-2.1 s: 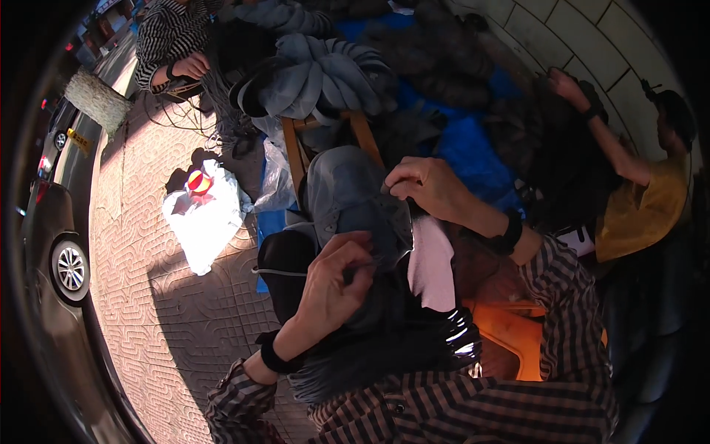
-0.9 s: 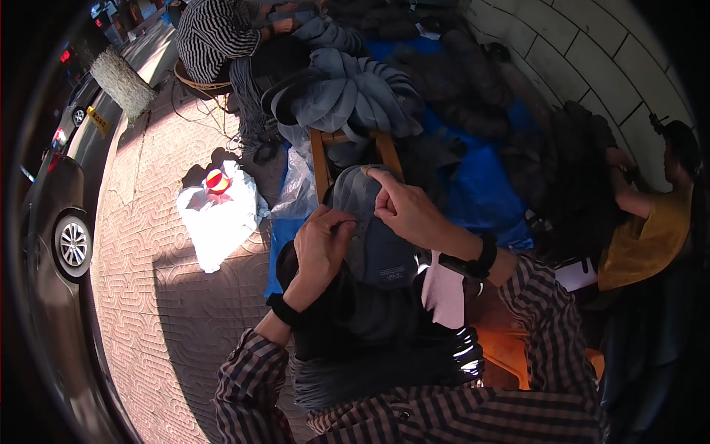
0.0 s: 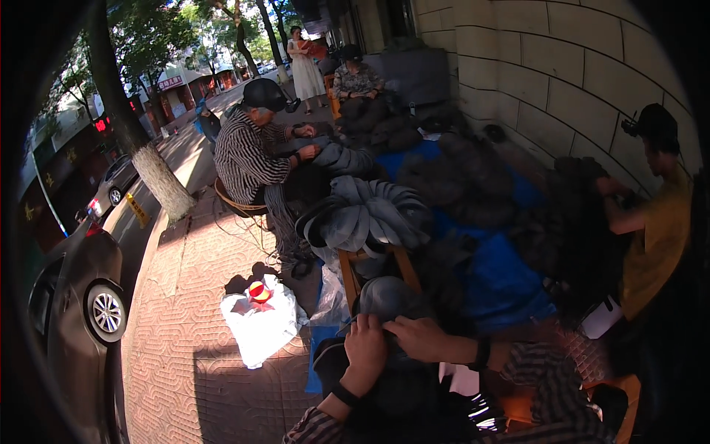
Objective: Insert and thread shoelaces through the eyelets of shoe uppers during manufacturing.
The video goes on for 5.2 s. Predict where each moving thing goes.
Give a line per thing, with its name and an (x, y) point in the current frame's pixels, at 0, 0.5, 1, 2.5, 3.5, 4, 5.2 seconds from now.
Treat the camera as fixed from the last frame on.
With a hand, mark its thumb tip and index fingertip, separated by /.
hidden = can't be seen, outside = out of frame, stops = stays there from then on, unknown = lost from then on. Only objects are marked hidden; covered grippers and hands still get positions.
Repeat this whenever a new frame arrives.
grey shoe upper: (393, 344) (394, 318) (393, 324) (401, 315) (397, 315) (394, 333) (394, 327)
grey shoelace: hidden hidden hidden (417, 315) (411, 308) (390, 391) (386, 321)
left hand: (380, 333)/(374, 320) (377, 327)/(375, 318) (380, 336)/(383, 330) (411, 320)/(405, 327) (416, 322)/(417, 319) outside (350, 350)/(360, 357)
right hand: (397, 342)/(388, 329) (406, 347)/(396, 328) (395, 331)/(400, 327) (429, 317)/(417, 308) (416, 305)/(414, 300) (409, 315)/(407, 308) (417, 294)/(419, 285)

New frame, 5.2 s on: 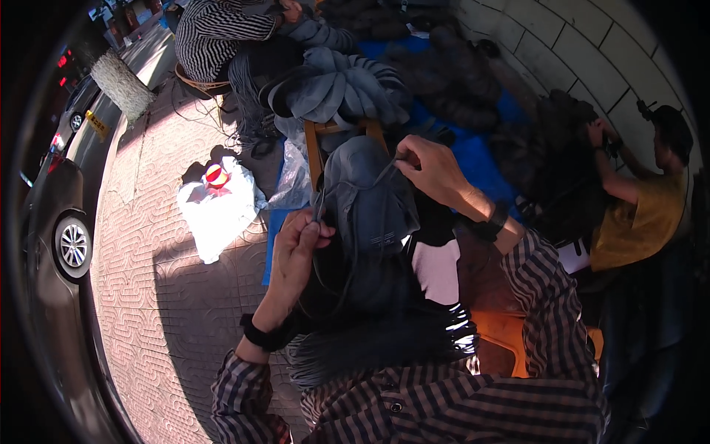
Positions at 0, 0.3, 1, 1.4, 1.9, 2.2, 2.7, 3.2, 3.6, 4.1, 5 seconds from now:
grey shoelace: (361, 191) (364, 195) (345, 253) (346, 257) (343, 266) (319, 309) (250, 318) (218, 311) (381, 156) (426, 95) (357, 231)
left hand: (314, 224)/(326, 234) (342, 190)/(342, 194) (302, 406)/(307, 417) (305, 393)/(310, 400) (310, 424)/(321, 428) (231, 438)/(246, 433) (91, 318)/(125, 324) unknown
right hand: (399, 164)/(403, 154) (401, 166)/(396, 156) (392, 216)/(389, 198) (402, 208)/(402, 190) (386, 174)/(379, 154) (352, 185)/(335, 177) (342, 176)/(335, 158) (344, 189)/(335, 159) (358, 153)/(355, 147) (393, 176)/(391, 168) (456, 214)/(456, 214)

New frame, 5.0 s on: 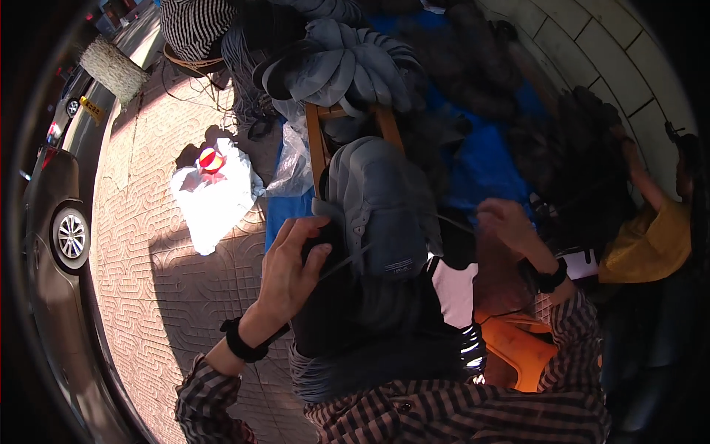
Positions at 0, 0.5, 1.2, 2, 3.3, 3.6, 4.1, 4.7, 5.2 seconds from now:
grey shoelace: (366, 246) (400, 231) (400, 230) (386, 228) (409, 213) (401, 215) (408, 218) stops
left hand: (322, 247)/(321, 222) (367, 223)/(367, 212) (365, 219)/(370, 208) (363, 214)/(367, 203) (371, 245)/(362, 225) (352, 264)/(343, 266) (377, 246)/(371, 201) (353, 240)/(350, 236) (335, 239)/(333, 237)
right hand: (476, 225)/(476, 223) (427, 240)/(435, 225) (423, 249)/(420, 224) (422, 246)/(420, 219) (491, 213)/(482, 200) (484, 223)/(481, 215) (459, 231)/(465, 233) (464, 224)/(472, 223) (463, 211)/(470, 211)

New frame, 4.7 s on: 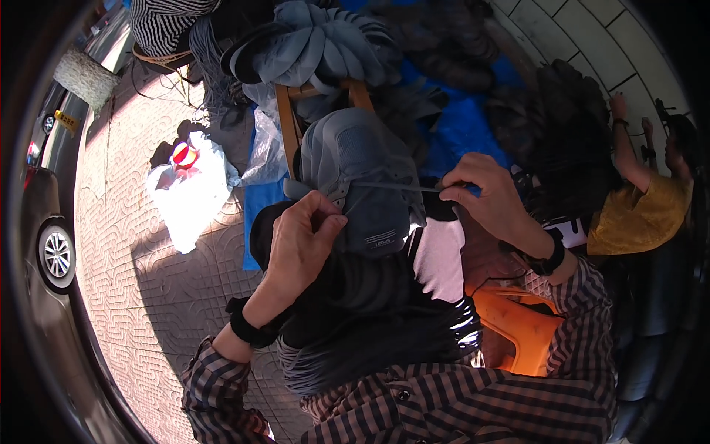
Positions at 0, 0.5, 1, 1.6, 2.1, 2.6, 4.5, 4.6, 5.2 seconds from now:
grey shoe upper: (375, 186) (371, 185) (369, 183) (364, 180) (364, 180) (364, 188) (359, 179) stops
grey shoelace: (383, 185) (388, 185) (385, 179) (368, 173) (365, 180) (365, 182) (343, 190) (343, 191) (326, 196)
left hand: (331, 217)/(327, 213) (311, 219)/(309, 216) (310, 232)/(325, 190) (136, 311)/(133, 299) (263, 224)/(267, 216) (321, 194)/(319, 191) (407, 235)/(383, 190) (409, 235)/(385, 189) (390, 240)/(383, 185)
right hand: (446, 193)/(456, 191) (444, 180)/(451, 180) (447, 180)/(449, 179) (561, 166)/(557, 162) (424, 170)/(423, 178) (410, 161)/(406, 156) (393, 171)/(393, 150) (392, 173)/(390, 153) (411, 201)/(399, 167)

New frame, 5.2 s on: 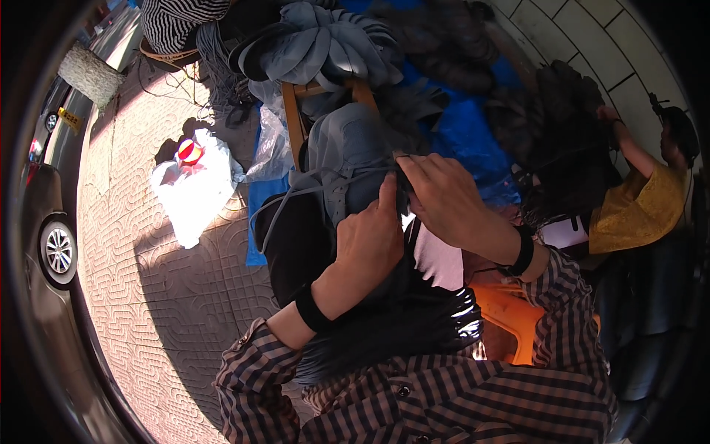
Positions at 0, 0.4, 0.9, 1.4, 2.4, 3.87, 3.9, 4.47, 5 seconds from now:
grey shoe upper: (362, 172) (362, 172) (362, 173) (360, 169) (363, 168) (383, 171) (380, 172) (369, 174) (372, 172)
grey shoelace: (331, 185) (333, 184) (335, 189) (312, 187) (348, 176) (425, 164) (421, 165) (369, 176) (350, 203)
left hand: (391, 229)/(385, 176) (386, 233)/(389, 185) (407, 230)/(401, 181) (401, 189)/(391, 180) (329, 193)/(332, 178) (347, 185)/(342, 176) (350, 185)/(345, 177) (404, 242)/(414, 248) (235, 295)/(233, 304)
right hand: (412, 191)/(400, 158) (416, 172)/(404, 156) (420, 171)/(413, 155) (415, 177)/(405, 165) (361, 196)/(351, 191) (622, 161)/(620, 165) (626, 166)/(624, 170) (399, 173)/(405, 165) (425, 151)/(428, 143)

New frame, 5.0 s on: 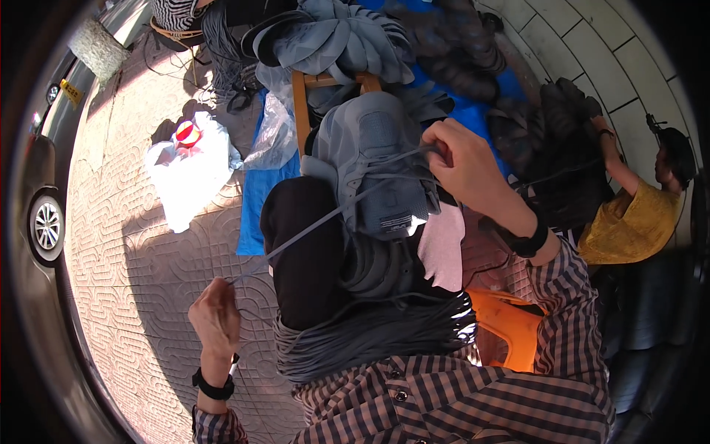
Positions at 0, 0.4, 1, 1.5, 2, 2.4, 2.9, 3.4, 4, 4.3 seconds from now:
grey shoelace: (357, 198) (353, 194) (335, 205) (381, 175) (390, 183) (386, 189) (406, 179) (398, 181) (392, 178) (391, 173)
left hand: (227, 287)/(225, 296) (180, 304)/(184, 312) (279, 217)/(277, 198) (346, 174)/(347, 164) (360, 188)/(356, 175) (344, 169)/(344, 161) (355, 195)/(356, 183) (347, 208)/(337, 205) (344, 201)/(338, 196) (286, 230)/(291, 240)
right hand: (436, 152)/(440, 144) (413, 188)/(407, 170) (375, 169)/(348, 147) (414, 181)/(418, 160) (427, 196)/(420, 181) (416, 206)/(416, 198) (464, 187)/(447, 172) (460, 194)/(460, 187) (449, 192)/(447, 183) (527, 165)/(514, 168)

